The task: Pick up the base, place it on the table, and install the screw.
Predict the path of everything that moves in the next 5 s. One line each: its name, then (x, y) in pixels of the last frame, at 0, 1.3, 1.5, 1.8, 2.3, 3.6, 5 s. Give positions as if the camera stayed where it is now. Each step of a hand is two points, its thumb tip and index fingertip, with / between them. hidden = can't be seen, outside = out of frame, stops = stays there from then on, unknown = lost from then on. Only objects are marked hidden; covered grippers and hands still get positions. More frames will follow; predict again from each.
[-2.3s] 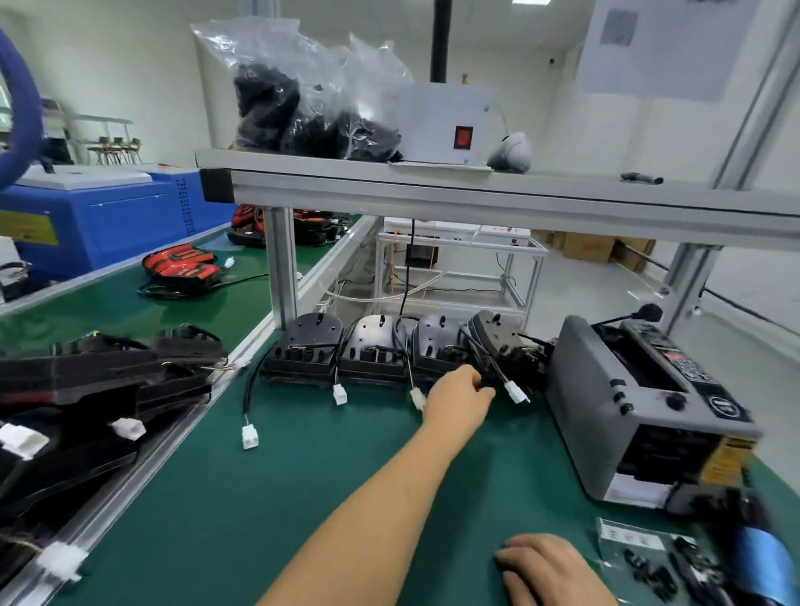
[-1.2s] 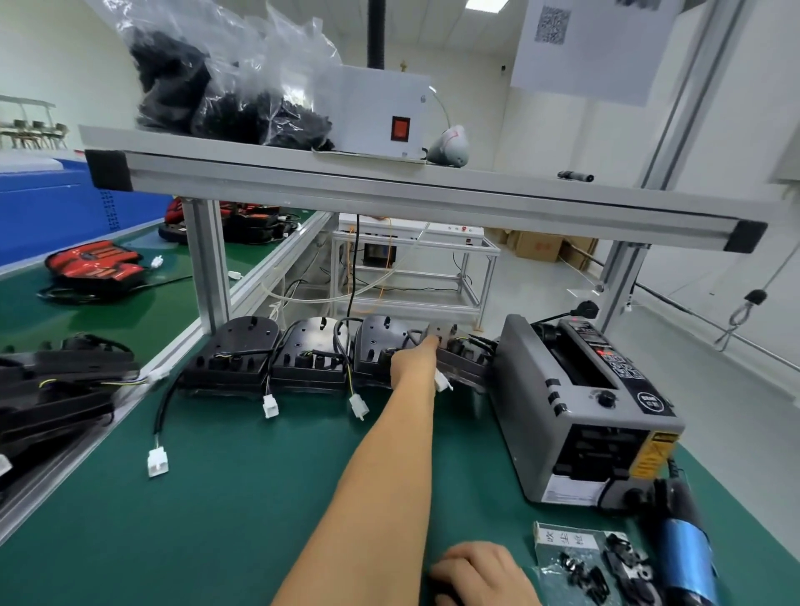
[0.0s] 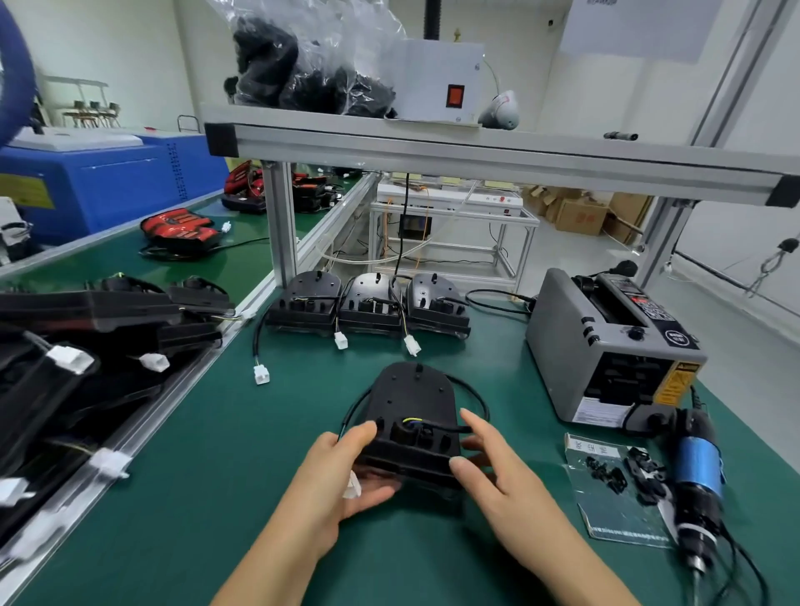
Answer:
black plastic base with cable: (411, 422) (429, 457) (429, 459) (427, 457) (427, 456) (441, 455) (435, 454)
left hand: (379, 427)/(378, 443) (428, 510)/(429, 444) (424, 503)/(437, 468) (422, 503)/(434, 478) (428, 489)/(446, 461) (445, 492)/(446, 497) (465, 455)/(468, 470)
right hand: (449, 461)/(455, 406) (480, 514)/(474, 501) (476, 503)/(468, 496) (470, 479)/(467, 486) (460, 493)/(456, 494) (653, 482)/(625, 468) (473, 472)/(470, 449)

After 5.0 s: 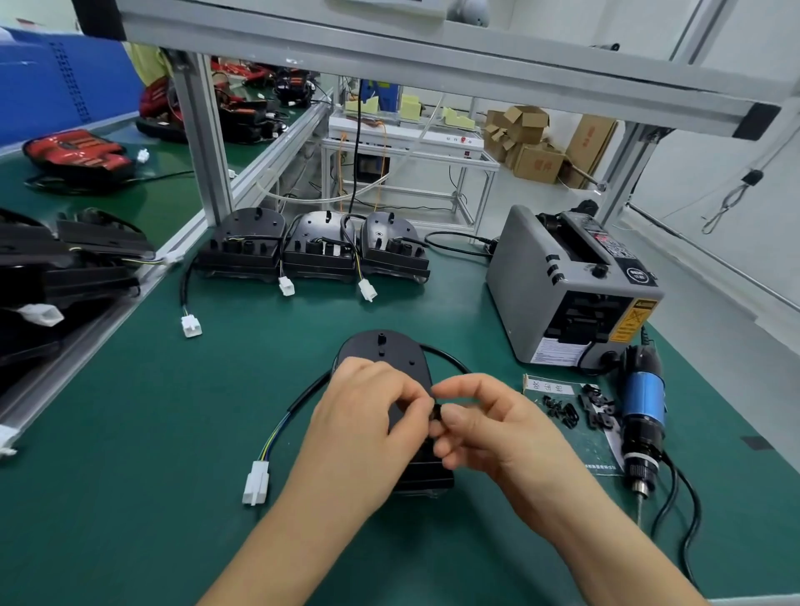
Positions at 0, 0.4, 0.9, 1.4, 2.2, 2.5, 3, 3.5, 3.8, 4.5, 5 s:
small black cable clamp: (436, 411) (432, 416) (424, 447) (414, 444) (411, 433) (408, 432) (410, 429) (409, 433) hidden hidden hidden
left hand: (424, 404)/(427, 420) (417, 406)/(421, 428) (398, 454)/(404, 437) (395, 445)/(397, 441) (395, 442)/(398, 442) (394, 445)/(397, 442) (397, 442)/(402, 441) (412, 441)/(405, 434) (404, 448)/(409, 448) (387, 446)/(401, 445) (381, 450)/(400, 446)
right hand: (432, 421)/(429, 397) (434, 419)/(432, 412) (421, 462)/(430, 465) (411, 448)/(427, 456) (399, 443)/(427, 429) (392, 443)/(406, 431) (401, 440)/(401, 437) (410, 424)/(410, 436) (403, 422)/(407, 437) (556, 379)/(548, 386) (561, 386)/(556, 393)

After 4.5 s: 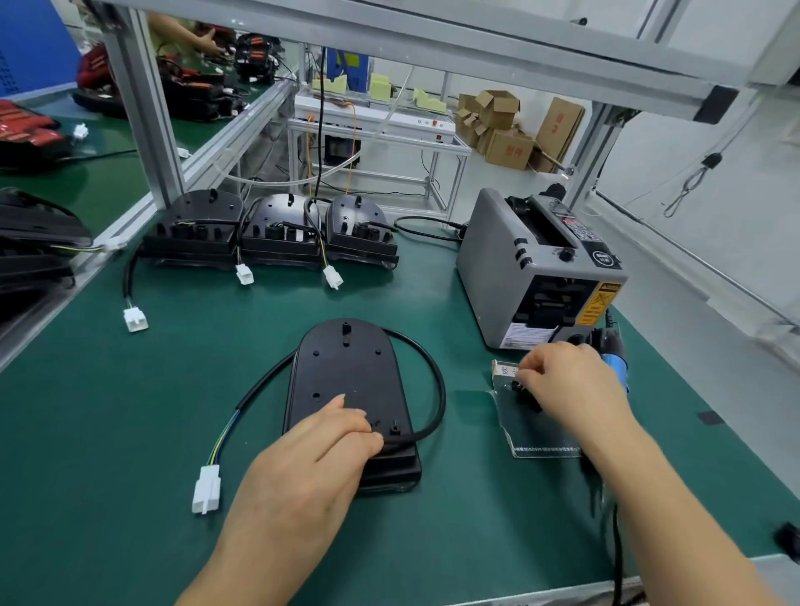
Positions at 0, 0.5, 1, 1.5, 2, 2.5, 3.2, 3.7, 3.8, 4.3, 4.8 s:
black plastic base with cable: (350, 400) (352, 400) (348, 400) (345, 400) (345, 401) (343, 402) (344, 403) (338, 403) stops
left hand: (350, 442)/(366, 440) (345, 446)/(365, 441) (353, 441)/(368, 438) (352, 435)/(368, 436) (349, 436)/(368, 436) (346, 436)/(365, 436) (343, 433)/(358, 439) (336, 408)/(346, 409) (315, 391)/(334, 402) (352, 433)/(355, 413) (358, 436)/(370, 426)
right hand: (525, 364)/(517, 371) (529, 370)/(525, 378) (384, 421)/(384, 418) (379, 418)/(378, 420) (375, 418)/(368, 408) (369, 431)/(371, 420) (376, 427)/(373, 423) (374, 428)/(380, 426) (377, 428)/(383, 427) (371, 429)/(371, 427) (367, 429)/(368, 424)

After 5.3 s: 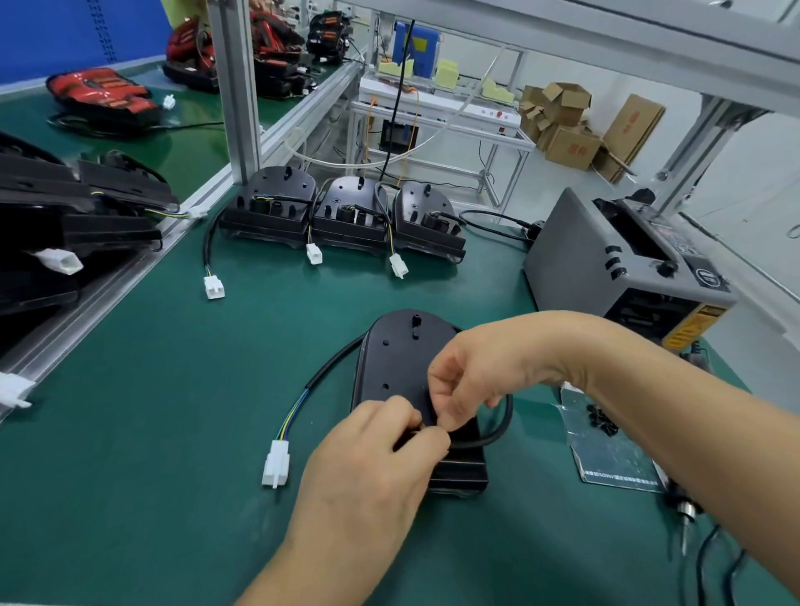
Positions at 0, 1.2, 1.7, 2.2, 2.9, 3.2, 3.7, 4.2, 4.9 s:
blue electric screwdriver: (706, 425) (706, 425) (708, 433) outside (575, 246) (551, 246) (527, 243) (512, 246) (643, 232)
left hand: (425, 449)/(433, 446) (434, 442)/(432, 446) (436, 438)/(431, 448) (436, 439)/(431, 449) (427, 446)/(432, 445) (429, 446)/(432, 443) (426, 446)/(433, 443) (428, 446)/(433, 444) (439, 436)/(434, 448)
right hand: (433, 427)/(438, 417) (635, 386)/(651, 381) (658, 404)/(699, 415) outside/(766, 317) (564, 176)/(542, 192) (555, 169)/(536, 183) (523, 162)/(508, 172) (489, 172)/(489, 187) (628, 148)/(589, 189)

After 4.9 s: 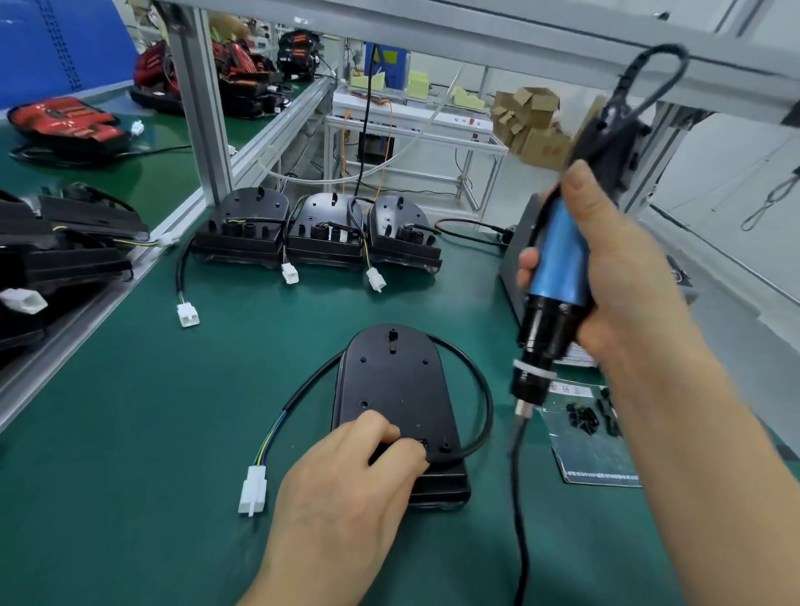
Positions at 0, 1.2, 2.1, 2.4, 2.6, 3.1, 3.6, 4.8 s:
black plastic base with cable: (398, 410) (403, 413) (404, 413) (403, 413) (403, 412) (400, 414) (397, 419) (388, 423)
blue electric screwdriver: (565, 256) (697, 430) hidden hidden hidden hidden (700, 422) (700, 422)
small piece of clear tape: hidden hidden hidden hidden (618, 318) (598, 319) (386, 377) (362, 399)
left hand: (417, 452)/(414, 464) (424, 455)/(418, 461) (424, 455)/(424, 461) (424, 453)/(420, 462) (422, 453)/(419, 464) (426, 462)/(422, 473) (332, 390)/(346, 378) (349, 392)/(346, 351)
right hand: (571, 163)/(545, 200) (650, 387)/(698, 410) (624, 327)/(622, 336) (618, 315)/(613, 327) (616, 311)/(614, 322) (598, 320)/(607, 325) (386, 378)/(393, 380) (360, 395)/(369, 395)

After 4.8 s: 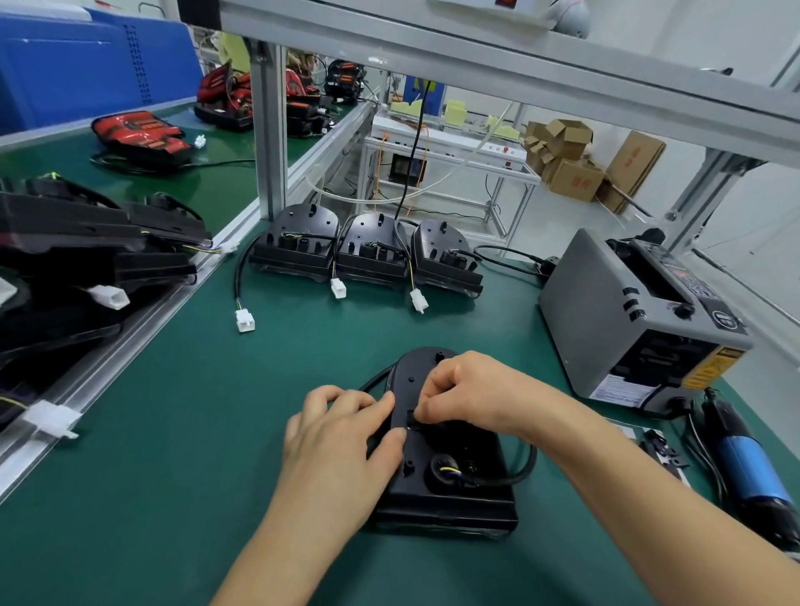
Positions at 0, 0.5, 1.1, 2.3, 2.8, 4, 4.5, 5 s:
left hand: (402, 410)/(398, 370) (403, 411)/(399, 370) (402, 411)/(398, 371) (404, 411)/(398, 369) (405, 412)/(397, 369) (399, 419)/(399, 374) (354, 474)/(402, 445) (355, 448)/(406, 418)
right hand: (410, 414)/(419, 415) (407, 416)/(424, 419) (412, 415)/(428, 420) (411, 405)/(416, 405) (415, 410)/(419, 413) (418, 409)/(425, 421) (422, 408)/(424, 418) (475, 433)/(447, 417)

